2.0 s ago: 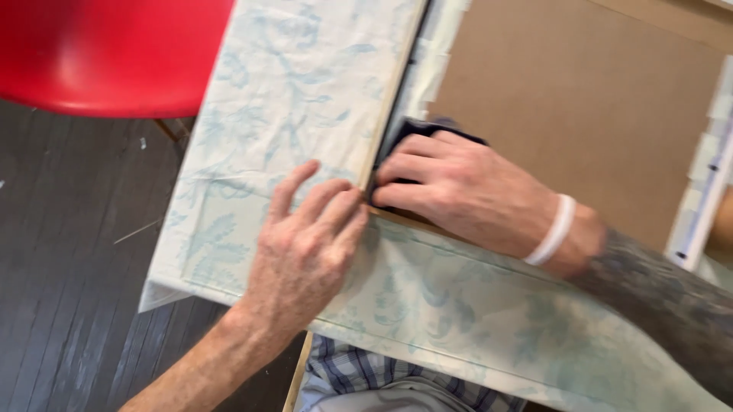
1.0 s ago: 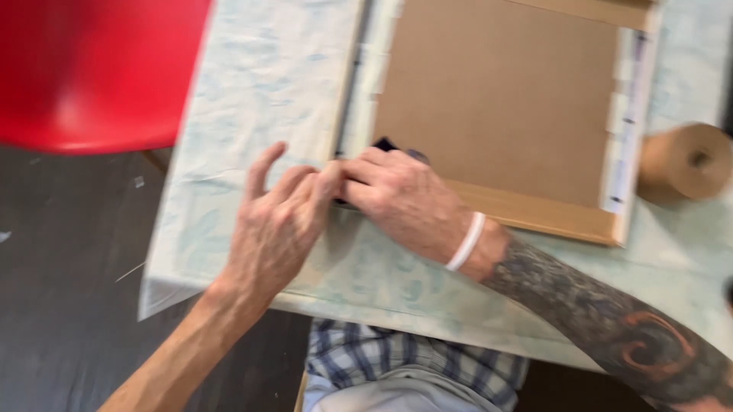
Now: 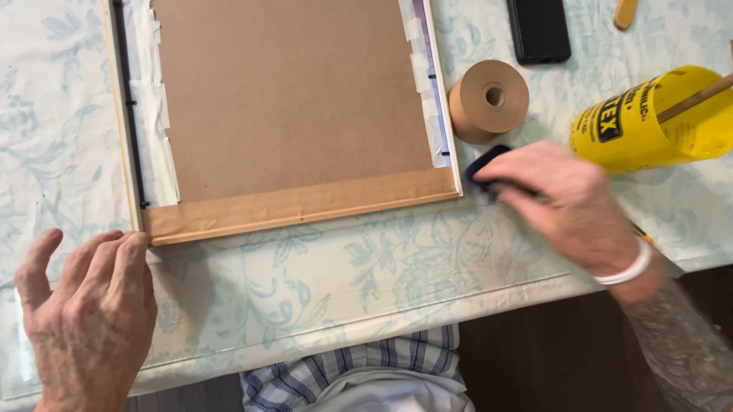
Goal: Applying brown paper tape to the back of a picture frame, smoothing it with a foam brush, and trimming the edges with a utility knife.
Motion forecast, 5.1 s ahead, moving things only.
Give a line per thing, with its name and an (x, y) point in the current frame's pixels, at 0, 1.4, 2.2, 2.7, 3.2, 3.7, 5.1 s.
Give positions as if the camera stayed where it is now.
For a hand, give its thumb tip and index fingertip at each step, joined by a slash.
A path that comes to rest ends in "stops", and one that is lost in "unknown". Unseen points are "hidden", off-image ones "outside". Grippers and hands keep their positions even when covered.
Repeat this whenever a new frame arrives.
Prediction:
wooden picture frame with brown backing: (289, 86) (289, 86) (283, 91) (202, 20) (247, 41) (291, 67) (294, 62)
dark navy cloth: (490, 167) (538, 84) (544, 104) stops
left hand: (126, 242)/(141, 247) (238, 252)/(217, 222) (336, 226)/(331, 217) (117, 80)/(68, 51) (143, 50)/(80, 10) outside outside
right hand: (491, 191)/(474, 175) (541, 84)/(540, 61) outside outside (327, 103)/(370, 35) (400, 223)/(423, 146) (421, 195)/(437, 124)

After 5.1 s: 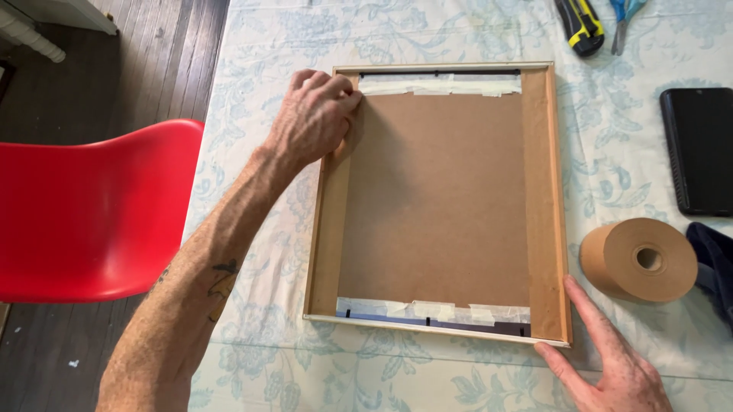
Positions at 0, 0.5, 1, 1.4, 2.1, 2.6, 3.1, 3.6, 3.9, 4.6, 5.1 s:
roll of brown paper tape: (639, 261) (639, 261) (639, 261) (639, 261) (639, 261) (639, 261) (639, 261) (639, 261) (639, 261) (670, 361) (382, 386)
left hand: (349, 108)/(356, 92) (342, 103)/(353, 91) (329, 212)/(344, 194) (320, 342)/(332, 310) (320, 334)/(328, 319) (323, 333)/(330, 319) (319, 336)/(327, 328) (490, 371)/(487, 297) (641, 329)/(686, 216) outside/(662, 275) outside/(353, 333)
right hand: (543, 349)/(570, 276) (542, 349)/(565, 277) (545, 354)/(573, 286) (542, 356)/(568, 292) (541, 358)/(565, 291) (537, 366)/(561, 294) (538, 364)/(564, 298) outside/(634, 379) outside outside/(725, 381) (365, 407)/(378, 343)

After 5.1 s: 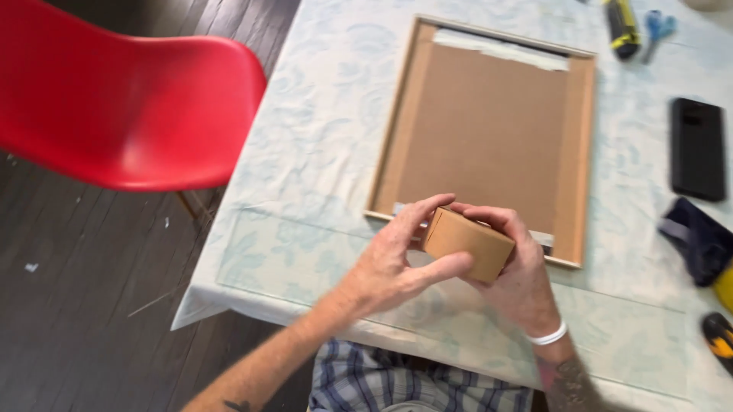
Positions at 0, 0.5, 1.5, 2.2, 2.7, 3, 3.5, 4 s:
roll of brown paper tape: (470, 245) (431, 206) (446, 212) (444, 211) (445, 210) (451, 210) (603, 253) (643, 263)
left hand: (463, 264)/(454, 200) (359, 212)/(372, 173) (372, 207)/(368, 196) (371, 204)/(367, 200) (372, 206)/(369, 201) (373, 209)/(372, 208) (372, 215)/(376, 208) (366, 215)/(366, 208)
right hand: (446, 264)/(468, 216) (413, 232)/(426, 188) (428, 237)/(441, 191) (426, 238)/(439, 193) (429, 238)/(442, 194) (438, 239)/(455, 200) (584, 283)/(601, 240) (624, 292)/(637, 248)

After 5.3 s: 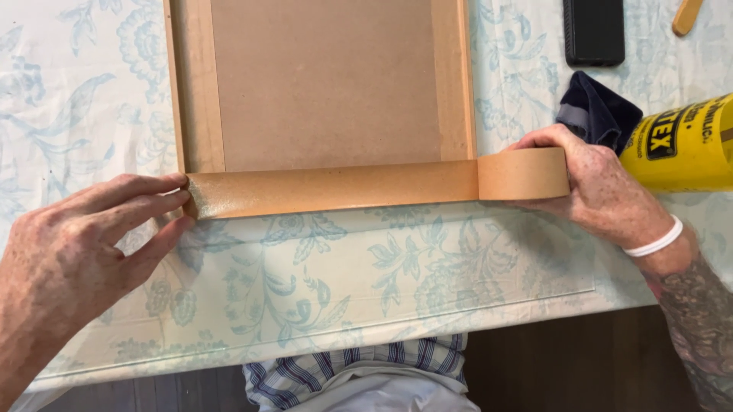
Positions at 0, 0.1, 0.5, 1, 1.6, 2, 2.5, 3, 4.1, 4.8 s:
roll of brown paper tape: (522, 174) (522, 175) (523, 163) (534, 166) (543, 154) (526, 163) (552, 168) stops
left hand: (190, 214)/(184, 200) (188, 216)/(184, 201) (180, 216)/(186, 201) (426, 170)/(441, 139) (497, 208)/(478, 209) (519, 287)/(503, 289) (547, 268)/(553, 267) (612, 269)/(620, 213) (578, 213)/(569, 202) (575, 204)/(563, 192)
right hand: (515, 202)/(518, 149) (513, 200)/(516, 150) (511, 203)/(516, 142) (522, 192)/(550, 127) (560, 174)/(584, 120) (540, 178)/(545, 119) (603, 269)/(591, 238) (594, 240)/(594, 210) (611, 219)/(603, 206) (601, 228)/(597, 210)

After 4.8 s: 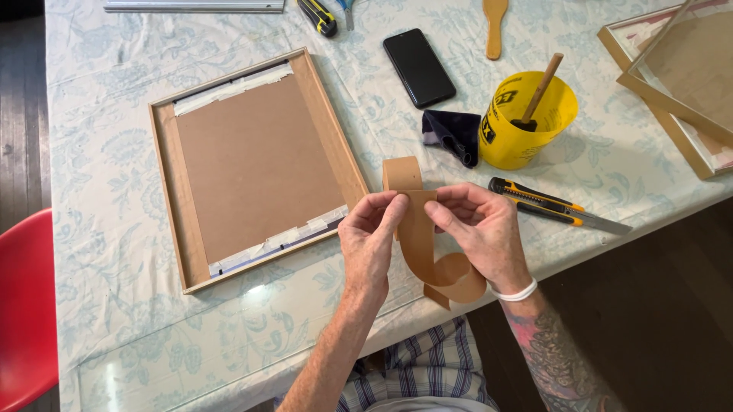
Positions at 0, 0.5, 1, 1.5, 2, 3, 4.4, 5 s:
left hand: (406, 197)/(404, 193) (410, 205)/(409, 203) (420, 219)/(419, 217) (422, 228)/(423, 225) (430, 230)/(426, 221) (424, 233)/(422, 229) (383, 222)/(378, 224) (385, 236)/(391, 228)
right hand: (428, 206)/(430, 196) (441, 201)/(434, 192) (446, 213)/(443, 210) (435, 218)/(428, 219) (434, 223)/(431, 221) (445, 227)/(441, 225) (430, 238)/(431, 235) (429, 238)/(433, 243)

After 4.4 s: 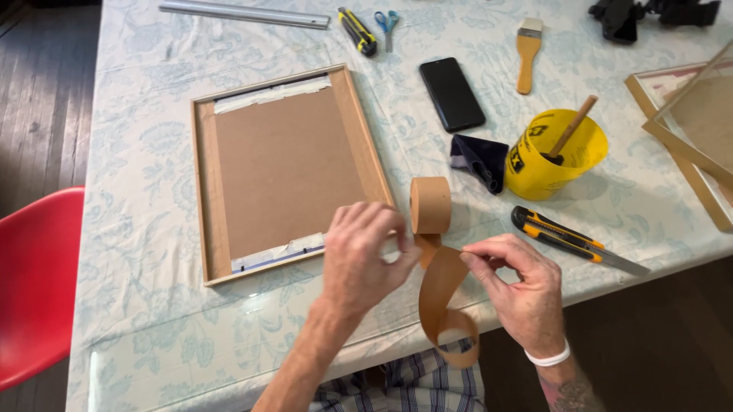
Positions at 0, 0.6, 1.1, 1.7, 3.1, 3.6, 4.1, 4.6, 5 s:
black and orange utility knife: (566, 238) (566, 238) (566, 238) (579, 239) (583, 244) (562, 230) (553, 225) (561, 228) (573, 225)
left hand: (414, 236)/(410, 237) (415, 250)/(423, 243) (435, 261)/(434, 261) (436, 248)/(435, 225) (440, 228)/(434, 216) (454, 239)/(447, 223) (467, 247)/(454, 230) (472, 253)/(459, 236) (475, 261)/(466, 243)
right hand: (460, 256)/(462, 254) (460, 257)/(463, 262) (470, 263)/(475, 267) (566, 256)/(580, 217) (563, 240)/(557, 233) (531, 231)/(531, 222) (518, 225)/(522, 217) (527, 226)/(528, 217) (552, 220)/(552, 213)

